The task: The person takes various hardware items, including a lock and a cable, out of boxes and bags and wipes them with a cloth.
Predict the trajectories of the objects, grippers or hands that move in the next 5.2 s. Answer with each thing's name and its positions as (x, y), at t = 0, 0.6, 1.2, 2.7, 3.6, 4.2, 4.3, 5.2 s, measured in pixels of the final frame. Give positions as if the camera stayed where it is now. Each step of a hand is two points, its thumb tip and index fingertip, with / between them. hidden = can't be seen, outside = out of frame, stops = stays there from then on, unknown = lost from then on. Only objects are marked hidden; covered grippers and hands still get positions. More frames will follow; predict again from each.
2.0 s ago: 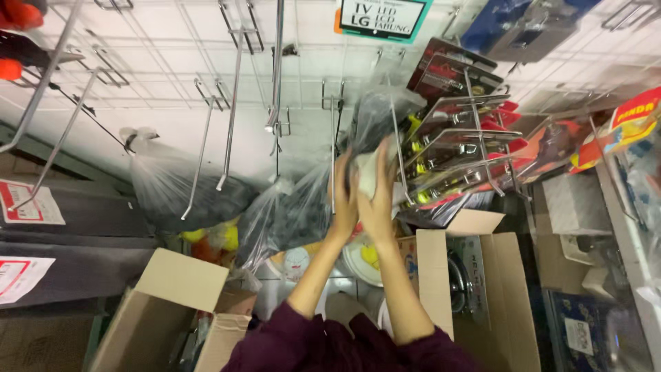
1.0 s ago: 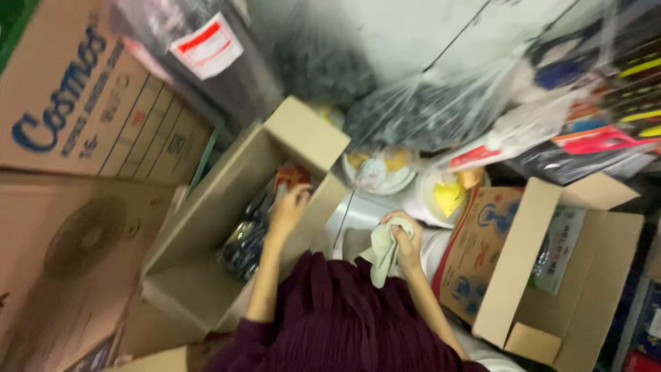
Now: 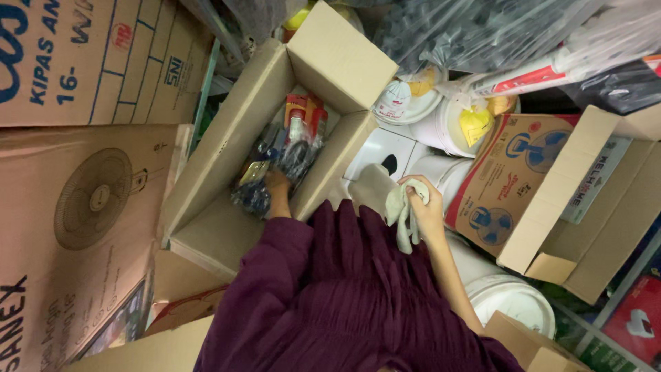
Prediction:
pale green wiping cloth: (405, 209) (412, 206) (478, 164) (556, 192) outside outside outside (591, 179)
dark cable lock in clear plastic bag: (290, 165) (297, 143) (500, 189) (531, 203) outside outside outside (628, 110)
left hand: (296, 178)/(280, 165) (288, 152)/(283, 143) (464, 226)/(459, 202) (507, 213)/(531, 198) (652, 191)/outside outside outside outside/(650, 136)
right hand: (408, 188)/(401, 184) (425, 185)/(418, 173) (540, 190)/(555, 168) (603, 207)/(597, 191) outside outside outside (566, 181)/(618, 158)

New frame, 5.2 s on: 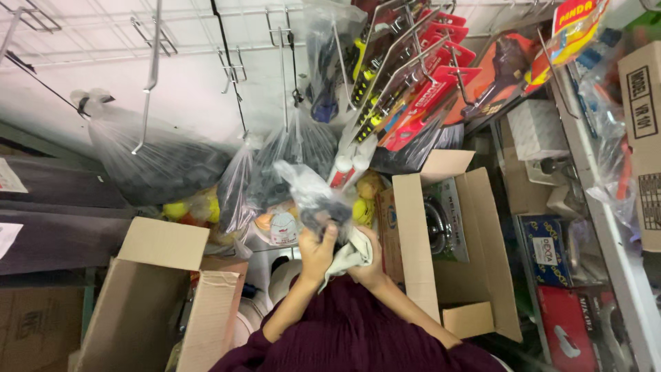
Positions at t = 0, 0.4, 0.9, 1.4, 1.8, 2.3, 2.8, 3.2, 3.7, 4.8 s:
pale green wiping cloth: (351, 252) (353, 258) (426, 227) (428, 233) (404, 240) (401, 248) (421, 233) (364, 235) (409, 218) (367, 281)
dark cable lock in clear plastic bag: (320, 207) (309, 203) (363, 217) (371, 219) (380, 225) (381, 221) (365, 221) (356, 228) (314, 250) (348, 277)
left hand: (336, 225)/(336, 218) (330, 216)/(339, 219) (347, 201)/(361, 190) (384, 218)/(366, 197) (387, 230)/(370, 210) (370, 214)/(380, 219) (360, 211)/(363, 202) (349, 228)/(349, 225) (291, 235)/(296, 233) (348, 265)/(357, 267)
right hand: (336, 263)/(356, 229) (360, 252)/(371, 232) (431, 225)/(435, 217) (441, 223)/(442, 197) (403, 227)/(404, 218) (414, 231)/(409, 223) (435, 219)/(434, 208) (344, 243)/(348, 230) (403, 221)/(402, 203) (354, 256)/(356, 237)

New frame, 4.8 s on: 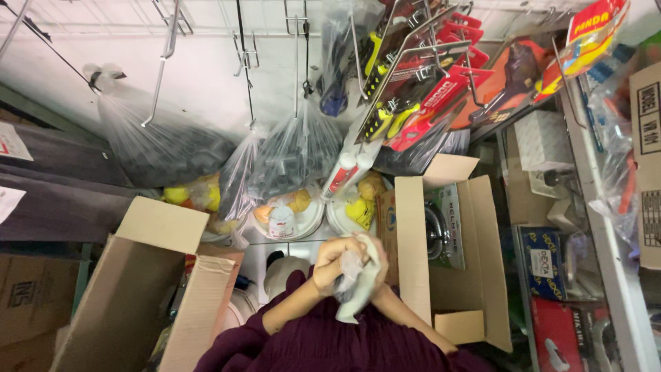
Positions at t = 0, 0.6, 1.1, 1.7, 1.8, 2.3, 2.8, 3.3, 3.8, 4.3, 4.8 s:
pale green wiping cloth: (364, 279) (364, 250) (355, 264) (368, 214) (377, 203) (382, 185) (379, 171) (359, 146) (347, 102) (340, 94) (325, 120)
dark cable lock in clear plastic bag: (347, 273) (295, 262) (338, 259) (321, 201) (345, 172) (363, 120) (368, 108) (370, 75) (365, 35) (363, 16) (346, 49)
left hand: (348, 261)/(356, 264) (255, 267)/(276, 257) (332, 248)/(343, 247) (308, 179)/(312, 175) (328, 161)/(330, 154) (348, 108)/(349, 97) (353, 99)/(354, 88) (352, 67)/(354, 59) (352, 24)/(351, 15) (347, 15)/(345, 1) (334, 96)/(317, 69)
right hand: (353, 253)/(357, 235) (368, 241)/(371, 223) (353, 249)/(351, 227) (369, 219)/(372, 187) (378, 211)/(382, 176) (378, 192)/(370, 143) (376, 169)/(380, 111) (355, 135)/(373, 77) (352, 88)/(377, 25) (345, 84)/(365, 21) (329, 118)/(348, 61)

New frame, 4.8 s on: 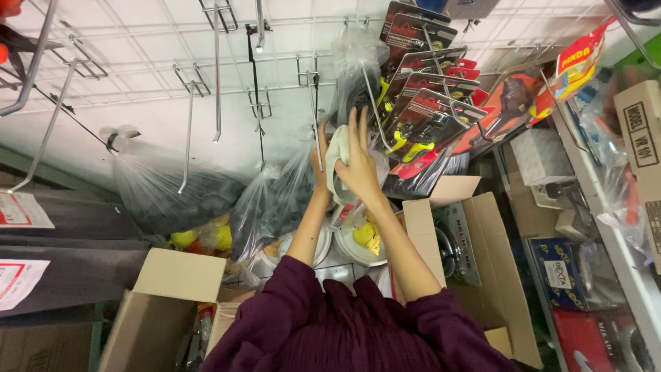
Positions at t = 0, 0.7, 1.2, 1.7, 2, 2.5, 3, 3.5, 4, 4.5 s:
pale green wiping cloth: (339, 163) (335, 197) (344, 290) (309, 327) (302, 344) outside outside outside (277, 366) (299, 371)
dark cable lock in clear plastic bag: hidden hidden hidden hidden hidden hidden outside (198, 330) (225, 319) (306, 337)
left hand: (341, 137)/(323, 115) (330, 172)/(324, 159) (335, 283)/(333, 266) (219, 297)/(217, 286) (174, 328)/(171, 324) (221, 370)/(193, 363) outside (189, 342)/(191, 337) (188, 345)/(195, 342) outside/(263, 360)
right hand: (342, 161)/(357, 108) (339, 194)/(339, 155) (341, 275)/(336, 261) (309, 312)/(307, 296) (305, 329)/(301, 315) (288, 362)/(286, 344) (281, 366)/(280, 347) (280, 365)/(278, 346) (277, 347)/(279, 326) (323, 349)/(333, 332)

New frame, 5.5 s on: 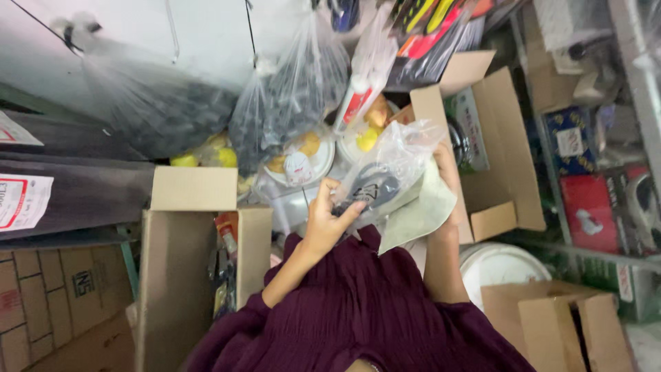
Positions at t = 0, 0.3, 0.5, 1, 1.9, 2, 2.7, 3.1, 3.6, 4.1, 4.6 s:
pale green wiping cloth: (421, 210) (441, 173) (446, 163) (449, 158) (451, 156) (450, 155) (420, 155) (396, 174) (390, 187) (352, 175) (379, 216)
dark cable lock in clear plastic bag: (384, 178) (406, 164) (411, 159) (421, 142) (424, 143) (421, 139) (406, 148) (411, 147) (351, 211) (401, 197) (375, 251)
left hand: (361, 202)/(343, 193) (392, 187)/(373, 176) (414, 178)/(398, 152) (408, 141)/(418, 130) (429, 150)/(427, 148) (422, 147)/(426, 150) (418, 146)/(417, 140) (405, 156)/(408, 149) (323, 218)/(324, 210) (378, 197)/(381, 186) (353, 251)/(364, 249)
right hand: (431, 171)/(422, 149) (431, 151)/(436, 136) (437, 146)/(441, 139) (440, 133)/(443, 133) (440, 137)/(444, 135) (440, 137)/(444, 134) (405, 146)/(400, 143) (393, 162)/(384, 159) (394, 176)/(386, 163) (386, 200)/(377, 178) (381, 219)/(372, 208)

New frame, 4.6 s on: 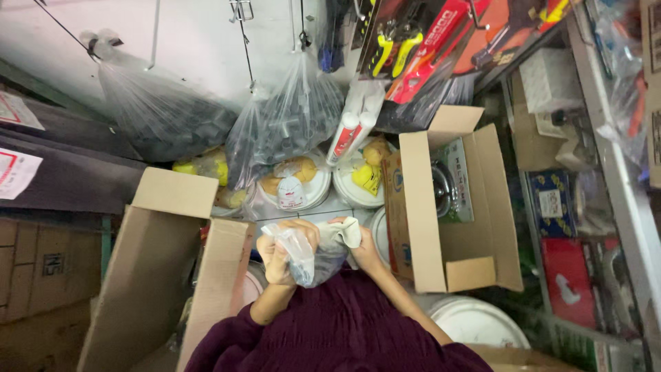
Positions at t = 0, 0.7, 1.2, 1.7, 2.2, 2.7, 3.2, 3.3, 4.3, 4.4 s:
pale green wiping cloth: (339, 234) (296, 304) (342, 315) (305, 335) (346, 324) (302, 297) (325, 299) (288, 296) (408, 169) (381, 169)
dark cable lock in clear plastic bag: (305, 254) (246, 360) (249, 357) (270, 324) (260, 289) (222, 330) (294, 323) (276, 323) (370, 166) (360, 161)
left hand: (281, 249)/(298, 252) (223, 356)/(249, 344) (232, 354)/(252, 338) (249, 316)/(266, 312) (247, 293)/(257, 299) (193, 332)/(212, 310) (278, 307)/(286, 302) (262, 306)/(270, 302) (358, 177)/(357, 174) (372, 173)/(372, 168)
right hand: (340, 237)/(333, 225) (296, 308)/(294, 292) (333, 326)/(335, 305) (299, 328)/(300, 315) (345, 332)/(344, 302) (312, 313)/(301, 299) (353, 308)/(341, 289) (317, 328)/(309, 303) (416, 176)/(405, 160) (390, 174)/(388, 152)

